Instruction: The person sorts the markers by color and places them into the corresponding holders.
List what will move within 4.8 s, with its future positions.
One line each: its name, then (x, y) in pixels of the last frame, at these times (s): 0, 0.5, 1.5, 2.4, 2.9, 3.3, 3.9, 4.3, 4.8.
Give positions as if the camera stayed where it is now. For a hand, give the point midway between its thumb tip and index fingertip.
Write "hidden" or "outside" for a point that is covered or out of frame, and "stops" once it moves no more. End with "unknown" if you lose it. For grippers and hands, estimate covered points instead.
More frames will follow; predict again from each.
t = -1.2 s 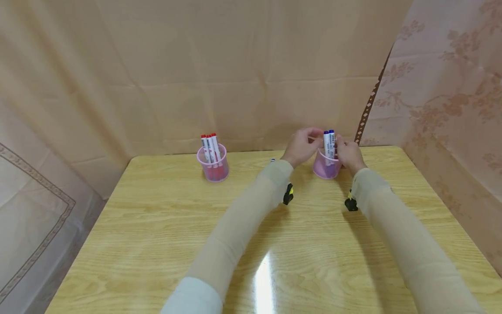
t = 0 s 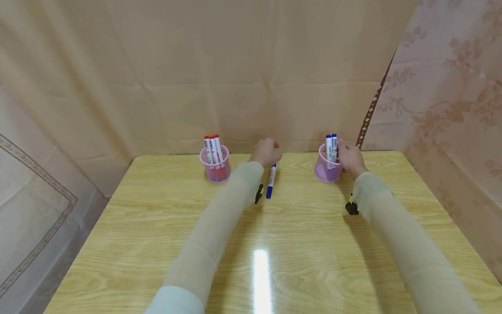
white marker with blue cap: (271, 181) (271, 181) (273, 183) (276, 188) (277, 186) (291, 187) (304, 188) (309, 186) (333, 180)
left hand: (280, 151) (276, 164) (276, 170) (275, 172) (276, 172) (284, 175) (301, 175) (308, 171) (320, 166)

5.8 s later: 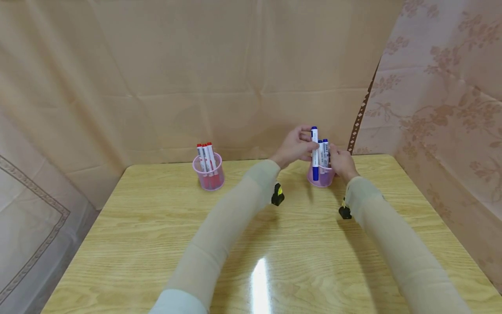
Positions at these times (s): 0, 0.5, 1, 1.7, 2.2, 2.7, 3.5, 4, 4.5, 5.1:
white marker with blue cap: (315, 154) (319, 140) (320, 144) (319, 155) (318, 157) (317, 160) stops
left hand: (318, 138) (316, 121) (321, 126) (320, 136) (320, 139) (318, 142) (317, 144) stops

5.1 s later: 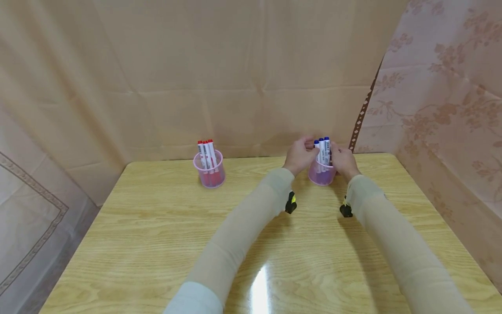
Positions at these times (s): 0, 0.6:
left hand: (317, 143) (308, 154)

